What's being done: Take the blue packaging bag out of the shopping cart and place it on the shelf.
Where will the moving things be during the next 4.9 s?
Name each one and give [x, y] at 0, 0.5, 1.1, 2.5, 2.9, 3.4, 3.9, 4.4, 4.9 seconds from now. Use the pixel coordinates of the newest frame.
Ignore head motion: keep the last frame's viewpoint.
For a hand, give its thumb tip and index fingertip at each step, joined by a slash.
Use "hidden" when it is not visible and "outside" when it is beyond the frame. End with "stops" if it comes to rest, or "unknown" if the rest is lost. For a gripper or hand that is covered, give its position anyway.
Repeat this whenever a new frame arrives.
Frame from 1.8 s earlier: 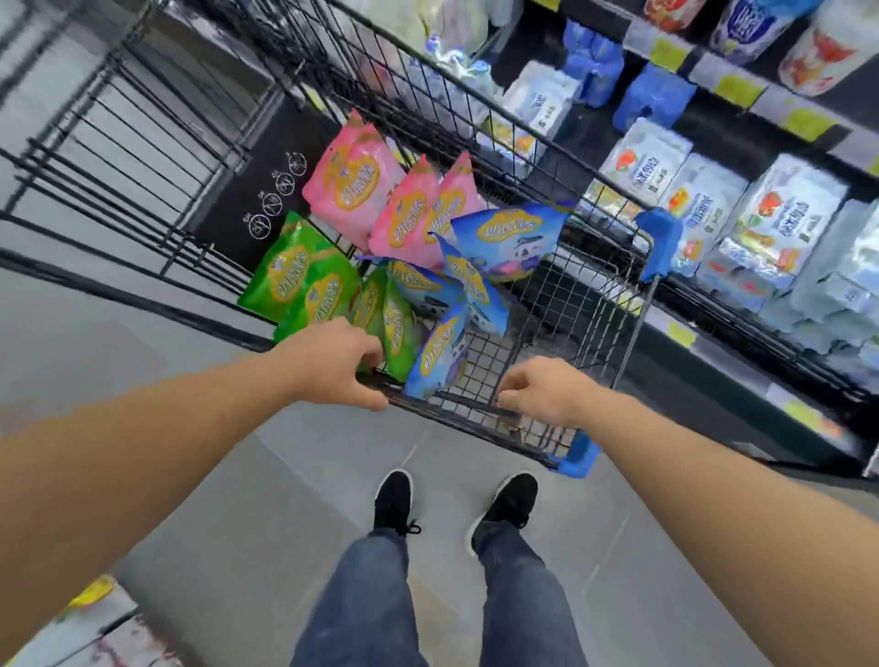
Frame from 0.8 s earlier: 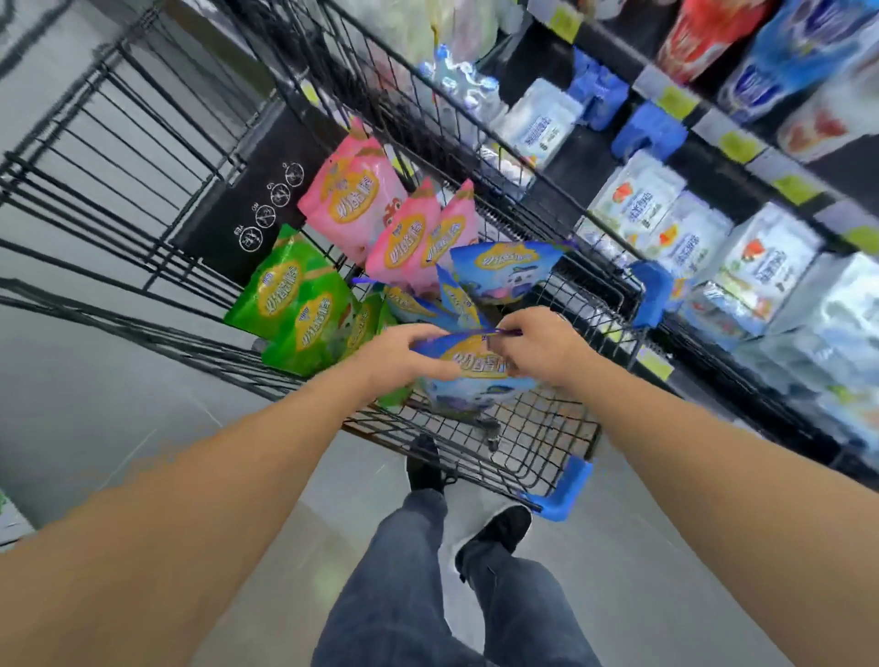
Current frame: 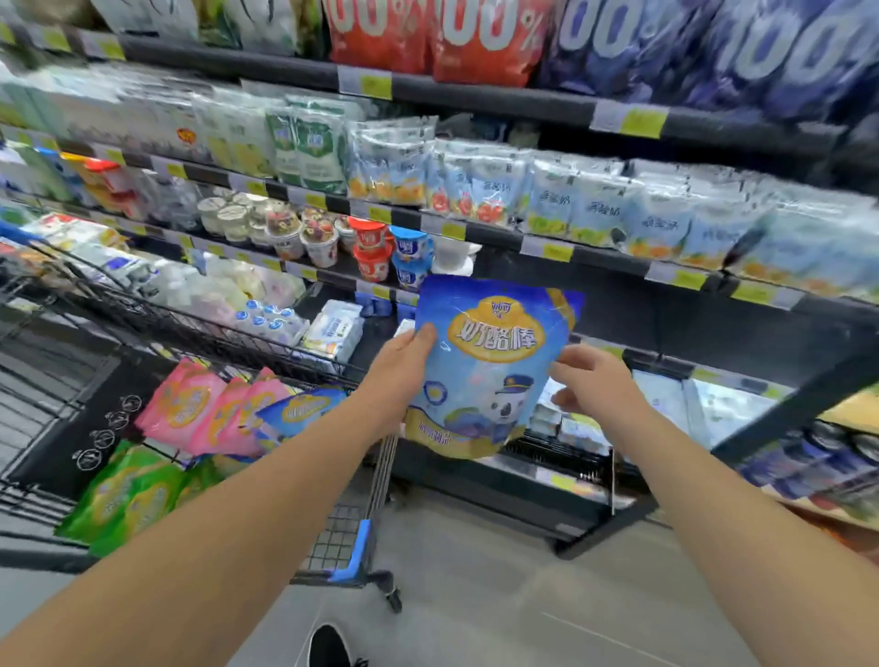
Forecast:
blue cheese stick pouch: [488, 366] [623, 291] [577, 328] [612, 294] [624, 296] [623, 294] [628, 293] [622, 290] [620, 290]
left hand: [433, 326]/[450, 342] [546, 285]/[554, 296] [519, 356]/[512, 354] [576, 293]/[571, 304] [590, 297]/[585, 307] [596, 294]/[600, 296] [601, 285]/[603, 290] [585, 281]/[592, 289] [582, 292]/[579, 296]
right hand: [552, 367]/[543, 362] [673, 311]/[677, 329] [610, 359]/[616, 373] [631, 307]/[645, 311] [627, 313]/[639, 305] [619, 317]/[626, 305] [624, 309]/[644, 297] [622, 313]/[641, 298] [617, 319]/[637, 300]

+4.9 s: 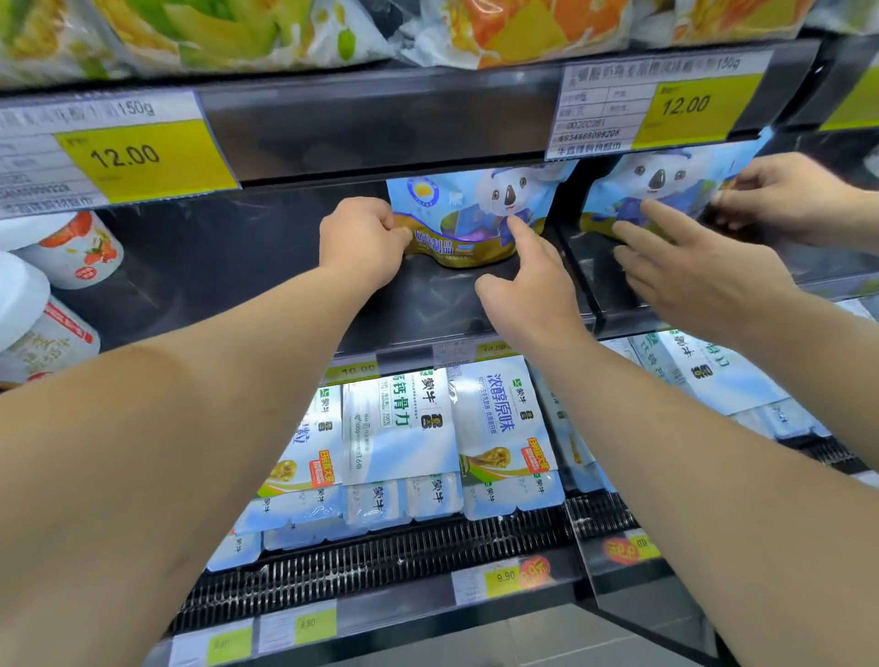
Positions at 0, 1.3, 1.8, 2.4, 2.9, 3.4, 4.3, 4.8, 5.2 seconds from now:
blue cheese stick pouch: [474, 209] [305, 328] stops
blue cheese stick pouch: hidden outside outside outside hidden hidden hidden hidden [439, 553]
left hand: [397, 231]/[393, 244] outside unknown
right hand: [491, 276]/[514, 212] outside/[122, 576] unknown

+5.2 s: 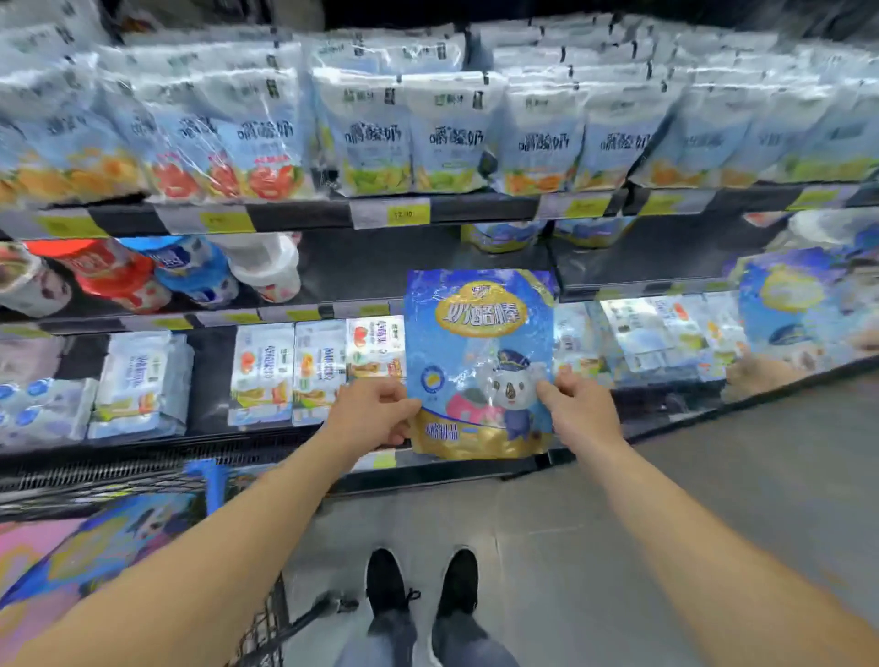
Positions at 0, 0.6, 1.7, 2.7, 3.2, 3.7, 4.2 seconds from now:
blue cheese stick pouch: [481, 363] [494, 270] [520, 238] hidden hidden hidden hidden
blue cheese stick pouch: outside outside outside outside outside outside [21, 632]
left hand: [416, 401]/[409, 413] [444, 290]/[446, 297] [467, 281]/[455, 258] [36, 619]/[28, 607] outside outside [33, 623]/[33, 621]
right hand: [540, 382]/[548, 410] [538, 275]/[541, 293] [515, 275]/[520, 255] [102, 558]/[85, 538] outside [48, 625]/[39, 640] [101, 555]/[69, 579]

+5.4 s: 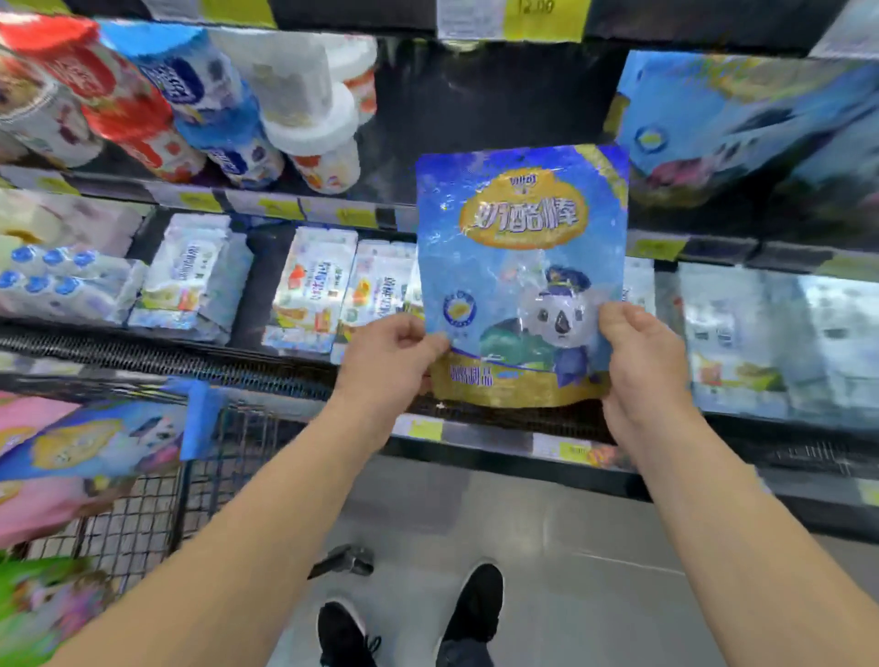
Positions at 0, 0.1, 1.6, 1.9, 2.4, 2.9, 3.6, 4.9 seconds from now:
blue cheese stick pouch: [522, 278] [561, 256] [714, 138] stops
blue cheese stick pouch: [93, 443] [93, 443] [93, 443] [93, 443] [93, 443] [93, 443] [117, 453] [299, 368]
left hand: [441, 338]/[436, 350] [468, 319]/[463, 331] [631, 209]/[680, 169] [626, 223]/[606, 197] [449, 305]/[440, 282] [90, 429]/[95, 407] outside outside
right hand: [594, 300]/[576, 314] [631, 285]/[610, 305] [701, 199]/[726, 158] [691, 218]/[721, 179] [498, 311]/[502, 277] [137, 399]/[124, 364] [53, 456]/[54, 440] [264, 461]/[240, 490]

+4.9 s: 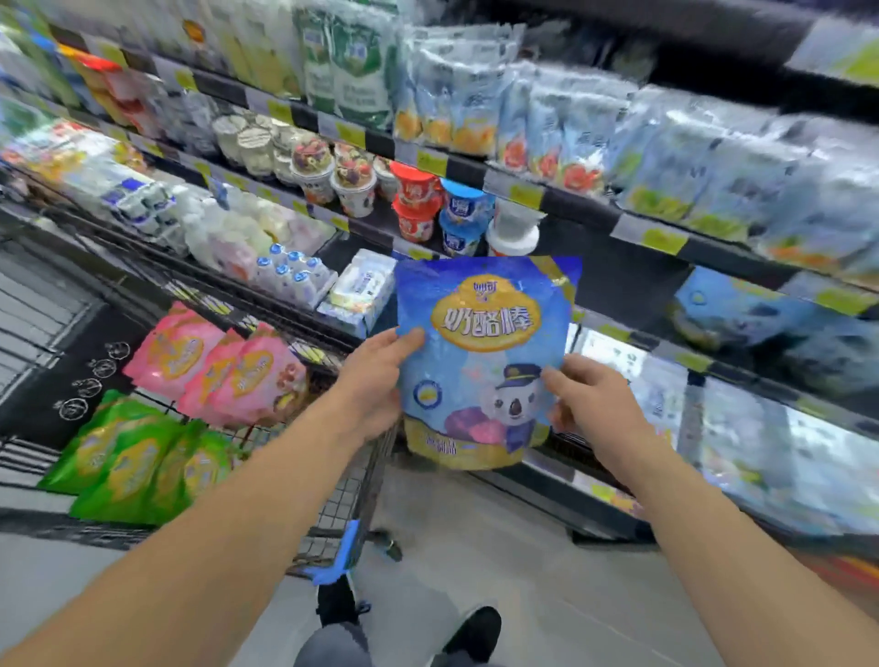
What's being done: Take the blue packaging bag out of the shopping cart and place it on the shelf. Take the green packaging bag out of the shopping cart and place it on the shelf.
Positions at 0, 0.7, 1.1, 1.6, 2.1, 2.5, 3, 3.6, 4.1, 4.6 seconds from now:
blue cheese stick pouch: [486, 362] [646, 378] [658, 376] [709, 320] [730, 321] [731, 315] stops
left hand: [423, 334]/[443, 334] [584, 371]/[583, 388] [609, 360]/[611, 374] [666, 305]/[659, 317] [664, 341]/[657, 330] [682, 352]/[699, 335] [655, 342]/[650, 325] [463, 346]/[459, 334] [229, 429]/[227, 409] [134, 455]/[135, 447]
right hand: [542, 374]/[533, 381] [714, 398]/[714, 428] [713, 397]/[712, 417] [755, 334]/[750, 328] [733, 353]/[761, 355] [721, 352]/[725, 337] [713, 356]/[722, 348] [496, 347]/[495, 332] [265, 406]/[262, 390] [196, 479]/[174, 483]

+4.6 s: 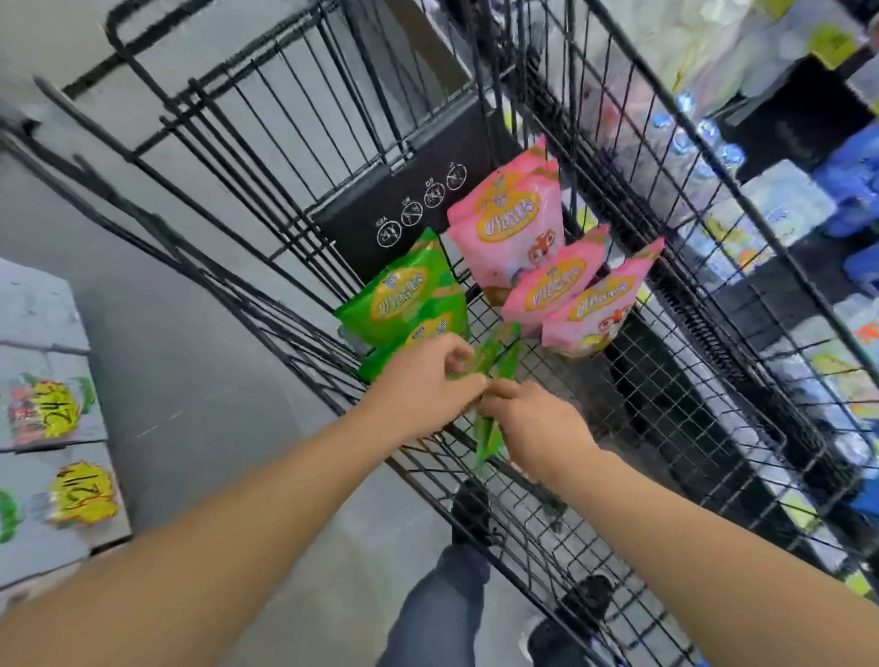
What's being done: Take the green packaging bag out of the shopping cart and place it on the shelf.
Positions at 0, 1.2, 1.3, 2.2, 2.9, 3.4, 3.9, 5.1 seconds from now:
green cheese stick pouch: [496, 399] outside outside hidden outside outside outside outside
left hand: [486, 376]/[477, 353] outside outside unknown
right hand: [508, 423]/[477, 406] outside outside unknown

